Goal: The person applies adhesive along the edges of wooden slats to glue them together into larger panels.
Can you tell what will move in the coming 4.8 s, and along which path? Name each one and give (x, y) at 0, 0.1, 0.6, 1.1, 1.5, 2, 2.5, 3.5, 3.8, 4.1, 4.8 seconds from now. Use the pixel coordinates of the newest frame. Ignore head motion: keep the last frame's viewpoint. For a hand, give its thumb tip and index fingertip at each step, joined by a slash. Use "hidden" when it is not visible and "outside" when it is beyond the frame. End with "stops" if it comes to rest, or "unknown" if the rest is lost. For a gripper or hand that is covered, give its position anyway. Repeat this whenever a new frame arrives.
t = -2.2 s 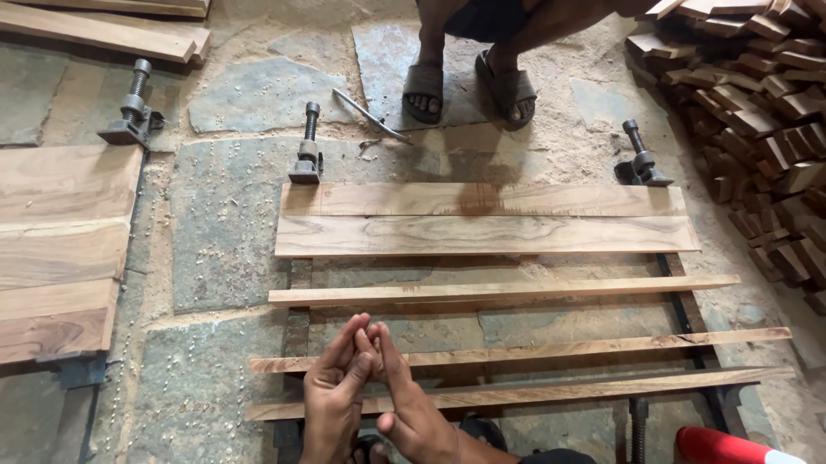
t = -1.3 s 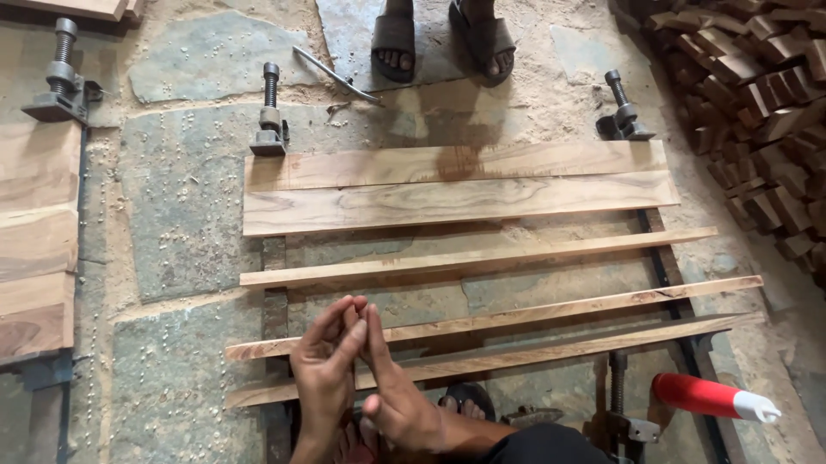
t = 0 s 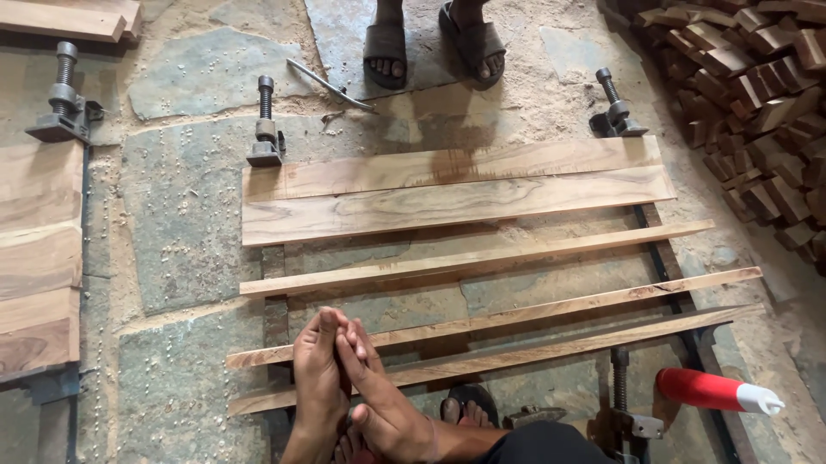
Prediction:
left hand: (322, 315)/(345, 328) (322, 317)/(347, 327) (333, 317)/(342, 305) (337, 314)/(343, 305) (342, 327)/(337, 311) (312, 321)/(318, 337) (293, 366)/(298, 361) (252, 303)/(229, 291) (244, 307)/(236, 291) (225, 313)/(237, 292) (205, 308)/(215, 289)
right hand: (356, 412)/(340, 336) (354, 409)/(339, 335) (353, 382)/(345, 316) (353, 388)/(349, 321) (348, 401)/(363, 317) (341, 424)/(335, 342) (391, 344)/(390, 337) (477, 340)/(470, 334) (525, 349)/(514, 345) (506, 344)/(503, 347) (738, 374)/(720, 375)

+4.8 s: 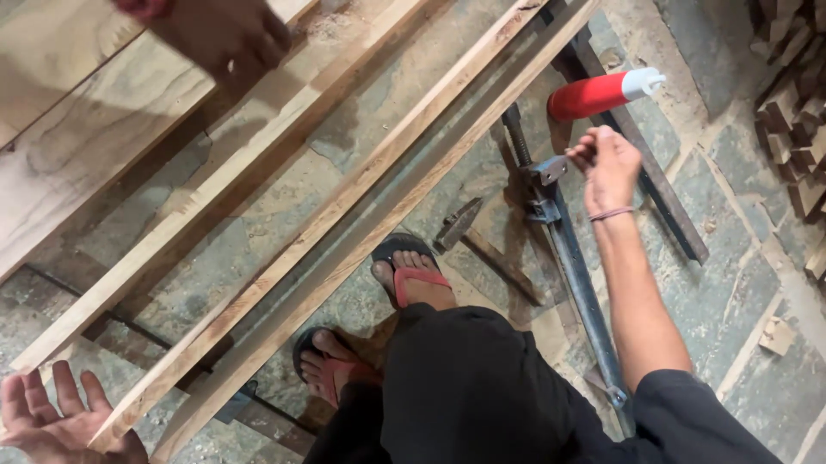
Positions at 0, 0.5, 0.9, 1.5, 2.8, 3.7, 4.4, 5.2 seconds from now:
red glue bottle with white cap: (603, 93) (624, 103) (658, 72) (314, 94) outside outside (12, 245) (158, 162)
pale wooden slat: (245, 157) (245, 157) (245, 157) (245, 157) (221, 217) (216, 215) (215, 222) (209, 216)
left hand: outside/(8, 386) (63, 400)/(38, 370) (78, 383)/(63, 353) (83, 320)/(45, 304) (82, 300)/(62, 290) (82, 298)/(64, 287) (81, 301)/(65, 292) (83, 308)/(65, 296)
right hand: (603, 125)/(588, 135) (592, 125)/(634, 105) (627, 83)/(658, 64) (313, 140)/(298, 105) outside outside (26, 269)/outside (159, 183)/(117, 200)

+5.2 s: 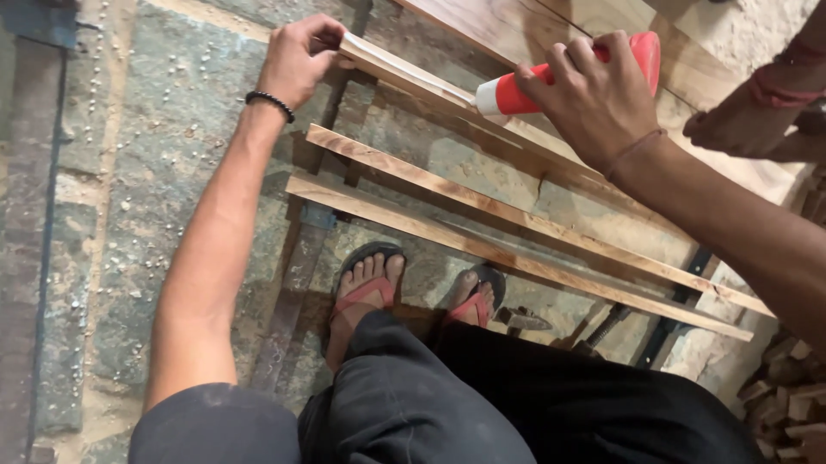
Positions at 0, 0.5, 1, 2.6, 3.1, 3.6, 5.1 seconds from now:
red glue bottle with white cap: (568, 80) (645, 131) (707, 187) outside outside outside (498, 170)
pale wooden slat: (555, 142) (596, 146) (666, 152) hidden hidden (777, 75) outside
left hand: (337, 52)/(347, 33) (338, 60)/(349, 40) (325, 64)/(336, 52) unknown
right hand: (556, 90)/(527, 64) (635, 135)/(621, 113) (707, 192)/(687, 160) outside outside outside (503, 200)/(486, 144)

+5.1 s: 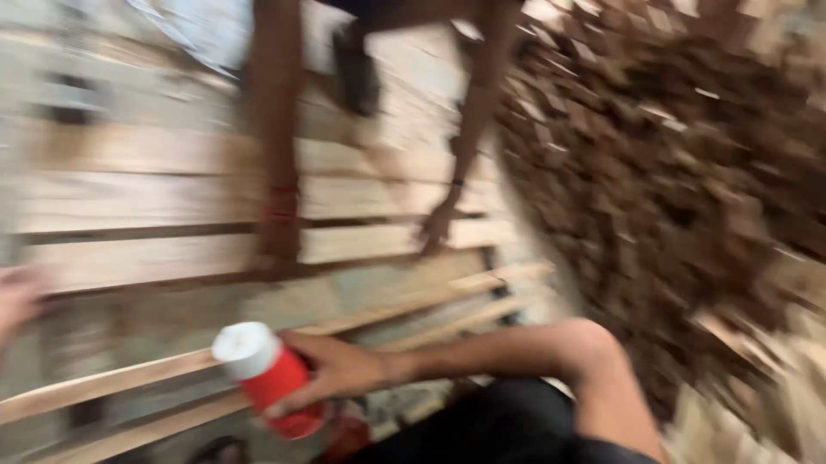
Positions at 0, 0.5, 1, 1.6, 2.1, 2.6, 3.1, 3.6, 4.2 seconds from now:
red glue bottle with white cap: (272, 380) (279, 367) (274, 380) (275, 375) (272, 373) (266, 368) (276, 356) (327, 270) (215, 379)
pale wooden slat: (303, 249) (303, 249) (325, 227) (312, 225) (305, 217) (317, 217) (315, 214) (309, 220) (309, 220)
left hand: (93, 268)/(87, 276) (70, 279)/(16, 247) (63, 272)/(25, 249) (60, 263)/(40, 245) (42, 250)/(33, 235) (70, 253)/(51, 226) (66, 250)/(51, 219) (99, 325)/(100, 330) (118, 365)/(105, 342)
right hand: (279, 415)/(259, 355) (279, 399)/(258, 345) (275, 413)/(252, 357) (277, 407)/(257, 349) (274, 406)/(248, 339) (270, 401)/(247, 337) (278, 391)/(257, 330) (326, 289)/(314, 238) (181, 404)/(186, 370)

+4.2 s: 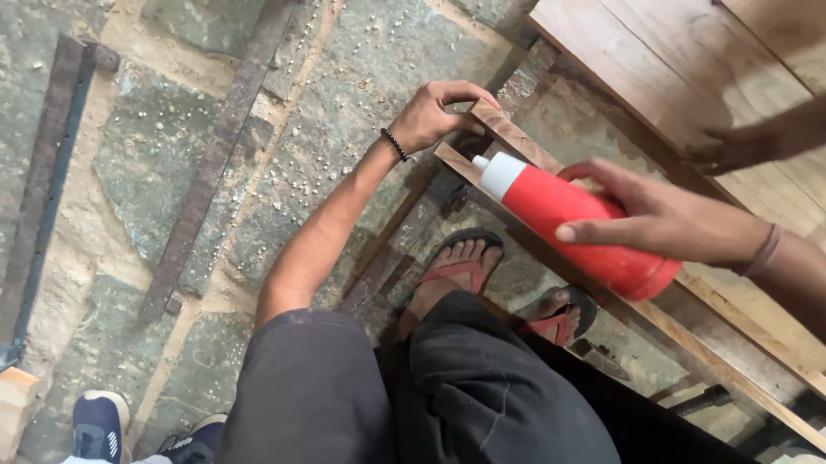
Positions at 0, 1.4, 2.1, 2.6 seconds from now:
red glue bottle with white cap: (581, 227) (575, 104) (629, 161) (693, 225)
wooden slat with dark patch: (678, 277) (658, 261) (653, 260) (674, 268)
left hand: (481, 129)/(494, 104) (482, 138)/(494, 109) (480, 136)/(497, 116) (471, 115)/(489, 96)
right hand: (566, 225)/(546, 189) (588, 125)/(567, 77) (648, 184)/(618, 134) (698, 249)/(692, 207)

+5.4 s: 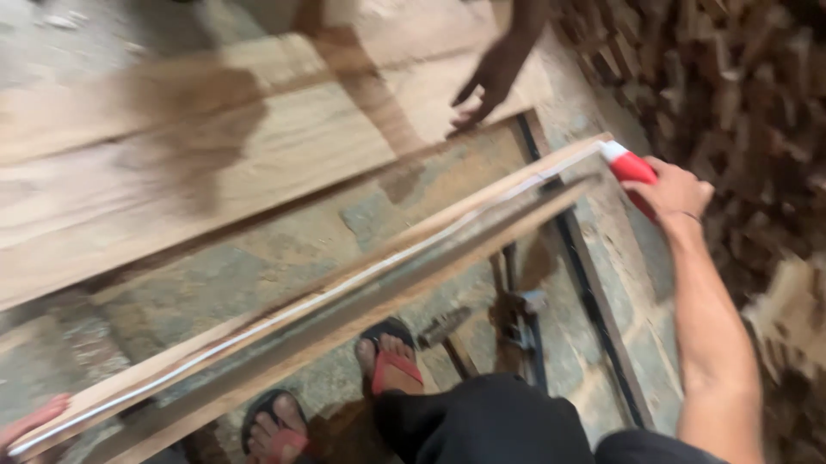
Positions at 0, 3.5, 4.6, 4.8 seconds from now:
red glue bottle with white cap: (638, 178) (602, 340) hidden hidden
wooden slat with dark patch: hidden (333, 229) (311, 242) (297, 237)
right hand: (621, 186)/(637, 168) (600, 330)/(599, 332) (405, 244)/(387, 184) (396, 253)/(344, 171)

